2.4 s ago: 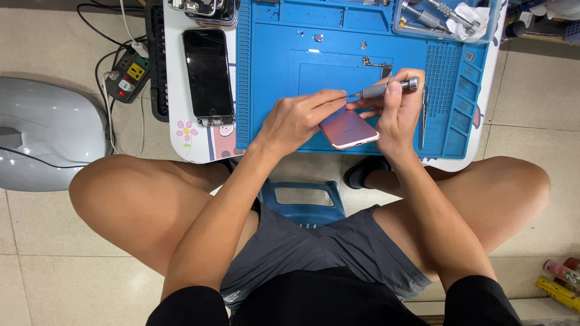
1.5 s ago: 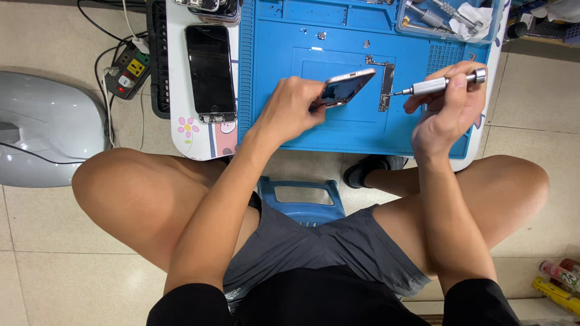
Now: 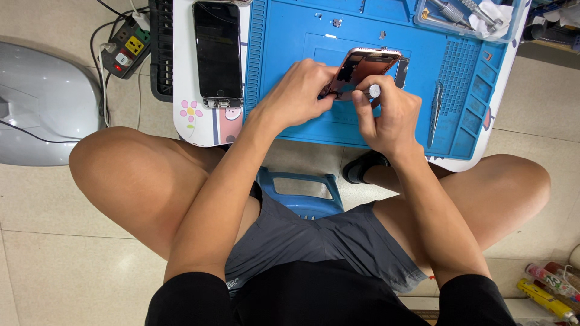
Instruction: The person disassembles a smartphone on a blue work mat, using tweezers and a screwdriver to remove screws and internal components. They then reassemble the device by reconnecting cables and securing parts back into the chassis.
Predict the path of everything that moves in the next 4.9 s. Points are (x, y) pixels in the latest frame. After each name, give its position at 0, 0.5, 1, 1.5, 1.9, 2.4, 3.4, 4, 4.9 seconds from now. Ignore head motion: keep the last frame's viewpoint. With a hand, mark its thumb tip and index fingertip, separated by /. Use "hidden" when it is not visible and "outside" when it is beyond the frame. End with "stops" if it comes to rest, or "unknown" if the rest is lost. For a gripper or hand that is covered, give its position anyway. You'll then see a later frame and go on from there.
rose-gold phone chassis: (361, 72) (361, 72) (361, 72) (359, 69) (357, 70) (359, 68) (359, 68) (355, 66) (342, 53)
silver precision screwdriver: (372, 91) (372, 92) (369, 95) (341, 96) (340, 96) hidden hidden (462, 78) (500, 68)
left hand: (330, 93)/(324, 96) (331, 94)/(323, 96) (329, 95)/(330, 92) (329, 94)/(330, 93) (331, 95)/(333, 92) (330, 95)/(329, 94) (323, 95)/(338, 88) (330, 97)/(320, 96) (367, 85)/(368, 75)
right hand: (358, 90)/(359, 88) (358, 90)/(359, 89) (355, 91)/(362, 88) (355, 84)/(348, 88) (355, 83)/(351, 87) (347, 79)/(345, 84) (351, 77)/(348, 79) (490, 68)/(479, 68) (490, 78)/(501, 77)

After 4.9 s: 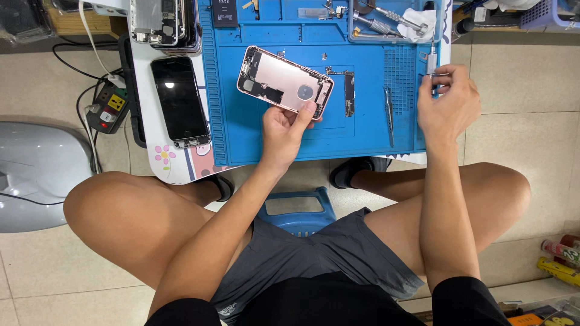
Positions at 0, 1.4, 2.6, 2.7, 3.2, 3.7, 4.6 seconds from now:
rose-gold phone chassis: (285, 83) (284, 122) (285, 115) stops
silver precision screwdriver: (431, 69) (423, 72) (397, 93) (397, 93) (416, 82) (438, 71) (448, 60)
left hand: (312, 107)/(314, 97) (310, 146)/(309, 124) (316, 128)/(315, 118) (316, 129)/(315, 118) (316, 125)/(314, 120) (317, 121)/(315, 120) (312, 122)/(315, 119)
right hand: (429, 77)/(437, 76) (320, 115)/(316, 121) (395, 98)/(404, 94) (394, 98)/(403, 95) (417, 83)/(420, 83) (441, 70)/(441, 71) (450, 64)/(454, 62)

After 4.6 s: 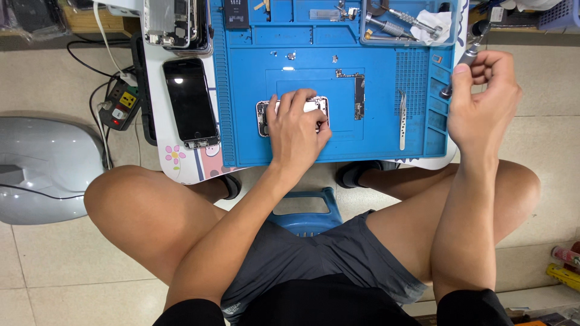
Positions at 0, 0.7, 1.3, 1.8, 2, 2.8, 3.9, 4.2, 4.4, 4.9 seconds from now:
rose-gold phone chassis: (293, 117) (304, 112) stops
silver precision screwdriver: (463, 63) (483, 18) (415, 2) (406, 7) stops
left hand: (321, 123)/(323, 120) (301, 133)/(305, 120) (302, 128)/(309, 117) (310, 127)/(315, 115) (317, 130)/(319, 118) (324, 128)/(323, 126) stops
right hand: (465, 67)/(469, 65) (481, 33)/(487, 19) (412, 10)/(415, 1) (404, 59)/(403, 57) (392, 83)/(392, 74) (375, 73)/(371, 68) (371, 81)/(368, 78) (371, 78)/(370, 78) (369, 77)/(371, 75) (373, 68)/(381, 71)

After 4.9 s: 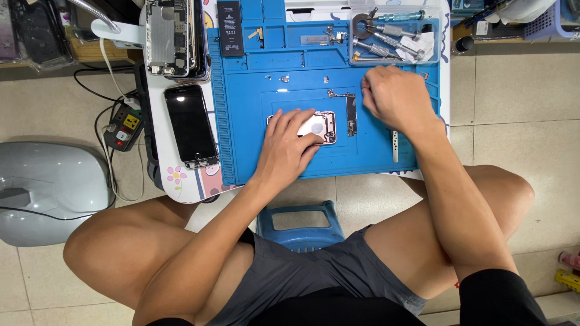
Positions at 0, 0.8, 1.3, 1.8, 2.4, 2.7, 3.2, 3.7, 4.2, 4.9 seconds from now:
rose-gold phone chassis: (302, 129) (296, 133) (297, 137) (296, 138) (299, 145) (296, 148) (295, 150) (299, 164) stops
small metal bracket: (326, 79) (326, 79) (328, 82) (338, 105) (327, 132) (323, 135) (318, 135) (321, 132) (317, 136) (316, 132)
left hand: (317, 147)/(318, 143) (312, 147)/(307, 137) (313, 153)/(303, 122) (309, 150)/(297, 119) (318, 152)/(296, 132) (308, 139)/(298, 149) (307, 139)/(296, 155) (311, 135)/(310, 143) (307, 141)/(308, 148) (304, 143)/(301, 149)
right hand: (365, 89)/(372, 90) (328, 81)/(328, 73) (329, 82)/(331, 81) (341, 105)/(340, 106) (330, 134)/(328, 133) (325, 138)/(323, 137) (322, 135)/(320, 133) (321, 134)/(322, 134) (319, 137)/(318, 133) (319, 134)/(322, 128)

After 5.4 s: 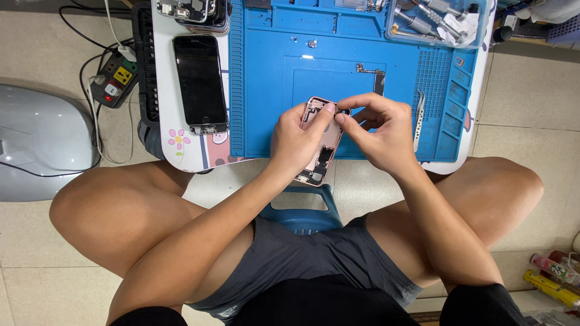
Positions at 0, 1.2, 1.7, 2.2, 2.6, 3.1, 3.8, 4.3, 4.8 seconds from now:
left hand: (334, 106)/(325, 128) (332, 103)/(324, 125) (329, 108)/(323, 121) (328, 108)/(321, 122) (328, 109)/(322, 121) (335, 109)/(330, 115) (338, 110)/(333, 117) stops

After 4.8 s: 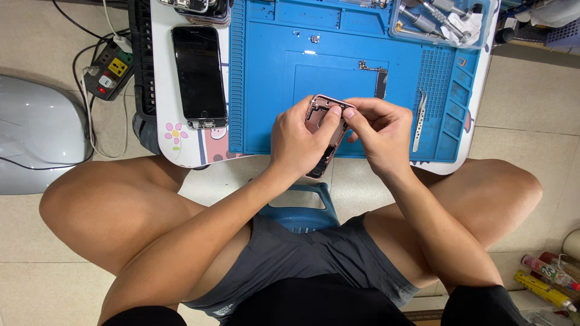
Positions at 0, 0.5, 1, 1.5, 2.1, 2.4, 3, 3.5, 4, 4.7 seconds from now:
rose-gold phone chassis: (323, 136) (328, 125) (345, 124) (343, 123) (337, 125) (333, 121) (331, 150) (342, 150) (324, 147) (311, 155)
left hand: (339, 110)/(334, 117) (343, 111)/(323, 128) (338, 121)/(328, 135) (327, 120)/(323, 136) (320, 122)/(318, 137) (322, 124)/(318, 127) (339, 109)/(339, 96) (349, 110)/(359, 90) (337, 110)/(348, 85) (330, 115)/(330, 106)
right hand: (343, 111)/(342, 103) (347, 110)/(344, 107) (356, 114)/(352, 111) (350, 116)/(346, 113) (348, 118)/(344, 115) (341, 115)/(338, 114) (351, 112)/(344, 114) (353, 111)/(338, 110) (352, 112)/(340, 113) (337, 120)/(331, 120)

